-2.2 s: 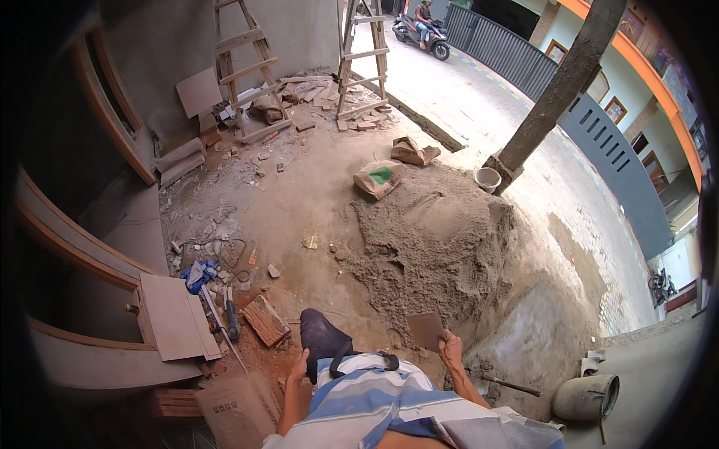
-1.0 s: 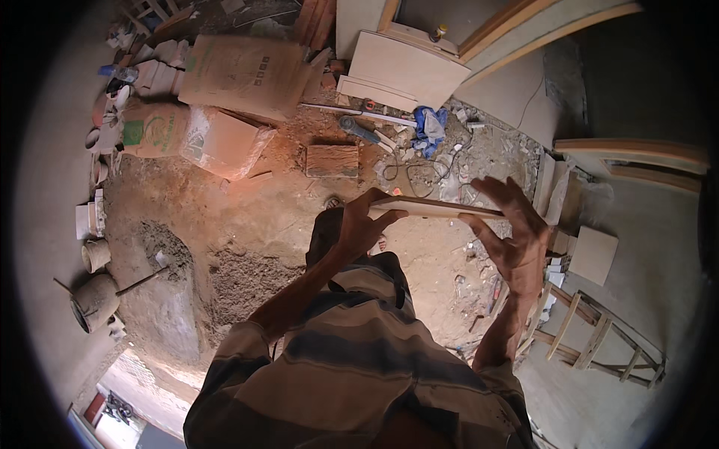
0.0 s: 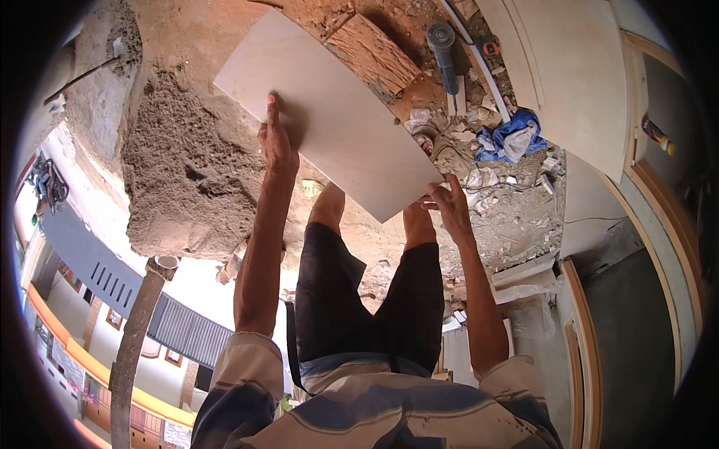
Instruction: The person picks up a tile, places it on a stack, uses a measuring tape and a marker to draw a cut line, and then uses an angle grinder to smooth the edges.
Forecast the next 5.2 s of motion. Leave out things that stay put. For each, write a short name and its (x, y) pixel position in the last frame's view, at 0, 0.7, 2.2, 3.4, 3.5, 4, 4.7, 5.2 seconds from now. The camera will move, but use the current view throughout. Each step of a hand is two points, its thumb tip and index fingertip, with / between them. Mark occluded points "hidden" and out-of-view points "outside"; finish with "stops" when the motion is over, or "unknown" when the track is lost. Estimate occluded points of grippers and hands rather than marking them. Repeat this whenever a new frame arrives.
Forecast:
wide cream rectangular tile: (326, 118) (376, 82) (362, 55) (363, 53) (317, 34) (368, 66) stops
blue angle grinder: (445, 56) (445, 56) (445, 56) (452, 51) (421, 19) (453, 61) (445, 57) (445, 57)
left hand: (270, 96)/(283, 98) (307, 32)/(316, 34) (317, 43)/(324, 52) (317, 43)/(314, 43) (315, 39)/(308, 33) (381, 102)/(372, 101) (392, 84)/(392, 75) (416, 81)/(417, 74)
right hand: (431, 185)/(433, 176) (417, 88)/(429, 84) (412, 29)/(413, 27) (444, 79)/(463, 64) (440, 76)/(460, 64) (444, 82)/(452, 69) (444, 82)/(461, 67) (451, 79)/(467, 71)

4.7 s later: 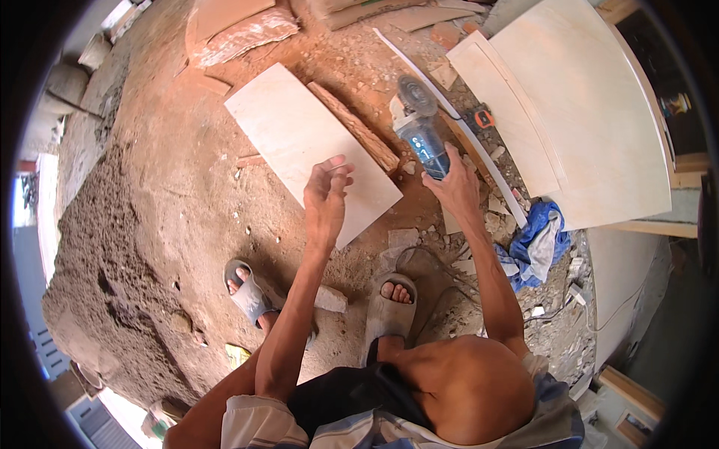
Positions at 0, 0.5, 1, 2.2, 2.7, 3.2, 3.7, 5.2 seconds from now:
blue angle grinder: (422, 132) (423, 141) (425, 153) stops
black marker with white cap: hidden hidden (670, 140) (449, 217) (492, 195) (468, 213) hidden (538, 165)
long thin white strip: (461, 121) (461, 121) (461, 121) (461, 121) (461, 121) (461, 121) (454, 121) (483, 117)
left hand: (346, 173)/(347, 162) (384, 174)/(385, 166) (392, 163)/(396, 159) (414, 160)/(422, 158) (424, 173)/(434, 180) (428, 186)/(434, 192) (414, 189)/(412, 183) (411, 184)/(410, 177)
right hand: (426, 175)/(446, 145) (435, 174)/(454, 159) (669, 149)/(673, 141) (444, 225)/(446, 212) (505, 193)/(487, 183) (463, 201)/(461, 193) (500, 187)/(509, 183) (537, 167)/(549, 159)

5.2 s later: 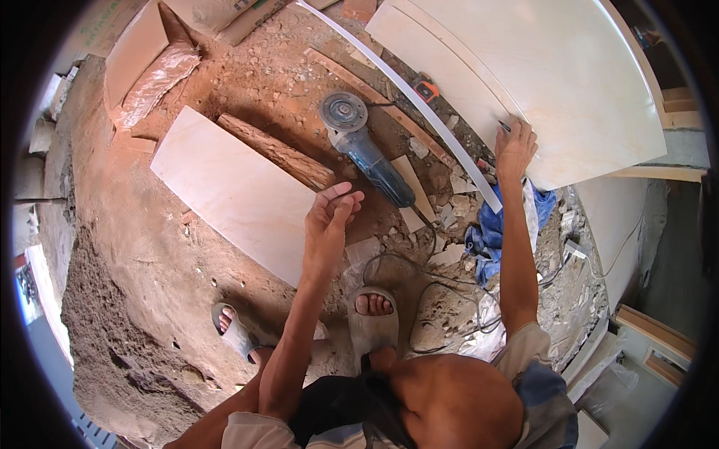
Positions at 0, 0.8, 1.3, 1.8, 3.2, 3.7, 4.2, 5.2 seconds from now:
black marker with white cap: (506, 127) (597, 168) hidden (338, 96) (462, 119) (497, 110) (533, 148) (467, 241)
narrow cream tile offcut: (444, 76) (446, 73) (335, 166) (240, 192) (402, 101) stops
cream tile with brown stains: (466, 56) (466, 56) (466, 56) (466, 56) (466, 56) (466, 56) (467, 57) (251, 186)
left hand: (352, 198)/(353, 187) (389, 170)/(376, 132) (292, 188)/(296, 180) (186, 188)/(210, 182) (282, 159)/(286, 152) (254, 164)/(258, 159) (269, 166)/(273, 158) (182, 161)/(197, 162)
right hand: (506, 129)/(517, 117) (560, 148)/(566, 139) outside (284, 107)/(282, 77) (445, 120)/(446, 121) (478, 111)/(499, 109) (522, 133)/(523, 136) (437, 218)/(442, 196)

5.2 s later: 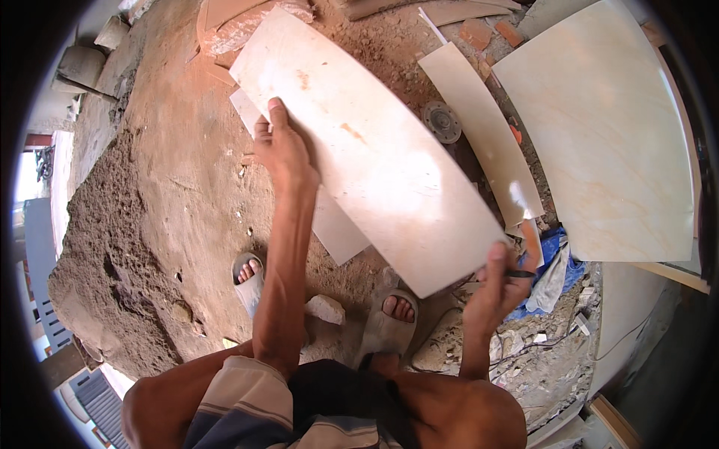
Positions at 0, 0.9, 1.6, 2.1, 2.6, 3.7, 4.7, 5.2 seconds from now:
black marker with white cap: (517, 274) (441, 245) (438, 242) (446, 239) (442, 248) (448, 257) (454, 242) (455, 243)
cream tile with brown stains: (371, 152) (321, 164) (328, 177) (328, 186) (319, 173) (302, 133) (328, 172) (327, 174)
left hand: (276, 101)/(289, 109) (270, 123)/(253, 135) (229, 103)/(222, 88) (232, 101)/(233, 92) (221, 104)/(220, 88) (236, 103)/(237, 88) unknown
right hand: (500, 246)/(507, 229) (413, 243)/(418, 232) (414, 238)/(417, 225) (419, 236)/(419, 223) (415, 238)/(418, 227) (426, 246)/(426, 238) (422, 244)/(424, 230) (421, 247)/(424, 231)

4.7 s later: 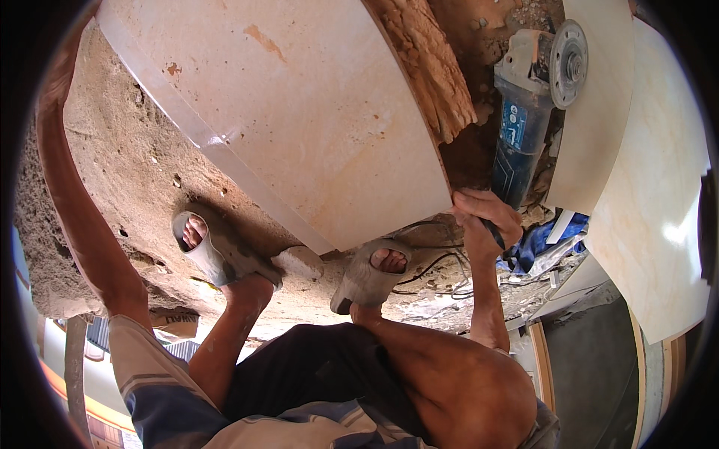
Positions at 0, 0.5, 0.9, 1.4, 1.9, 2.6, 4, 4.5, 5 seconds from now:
black marker with white cap: (493, 232) (493, 233) (490, 229) (479, 225) (485, 223) hidden hidden hidden outside
cream tile with brown stains: (298, 101) (296, 102) (296, 101) (255, 37) (255, 37) (267, 40) (238, 29) (243, 28) (258, 55)

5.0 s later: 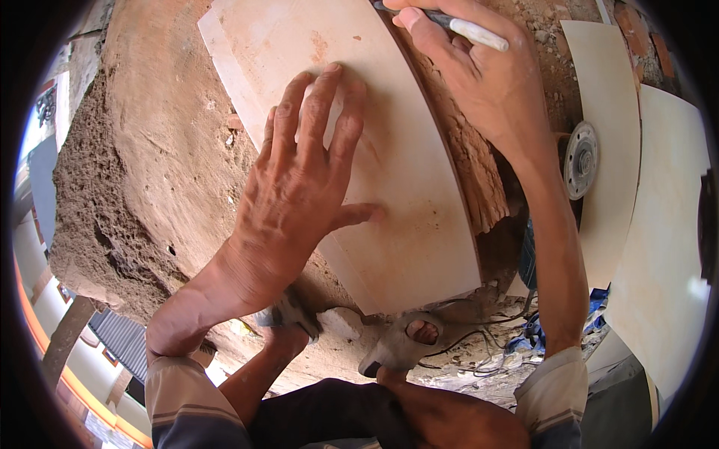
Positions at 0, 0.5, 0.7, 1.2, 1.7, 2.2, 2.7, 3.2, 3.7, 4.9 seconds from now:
black marker with white cap: (444, 20) (507, 190) (512, 239) (517, 353) (453, 322) (465, 326) (563, 399) (601, 331) (602, 338) (558, 406)
cream tile with brown stains: (354, 146) (378, 187) (384, 198) (387, 198) (358, 153) (366, 174) (595, 239) (638, 211) (623, 196) (654, 252)
left hand: (367, 215)/(366, 88) (379, 197)/(342, 83) (385, 205)/(341, 75) (372, 197)/(337, 74) outside outside unknown
right hand: (412, 20)/(403, 8) (482, 174)/(470, 153) (499, 225)/(488, 208) (509, 342)/(507, 329) (450, 310)/(452, 278) (444, 319)/(453, 300) (573, 378)/(582, 371) (608, 319)/(612, 322) (603, 341)/(612, 340) (558, 436)/(568, 413)

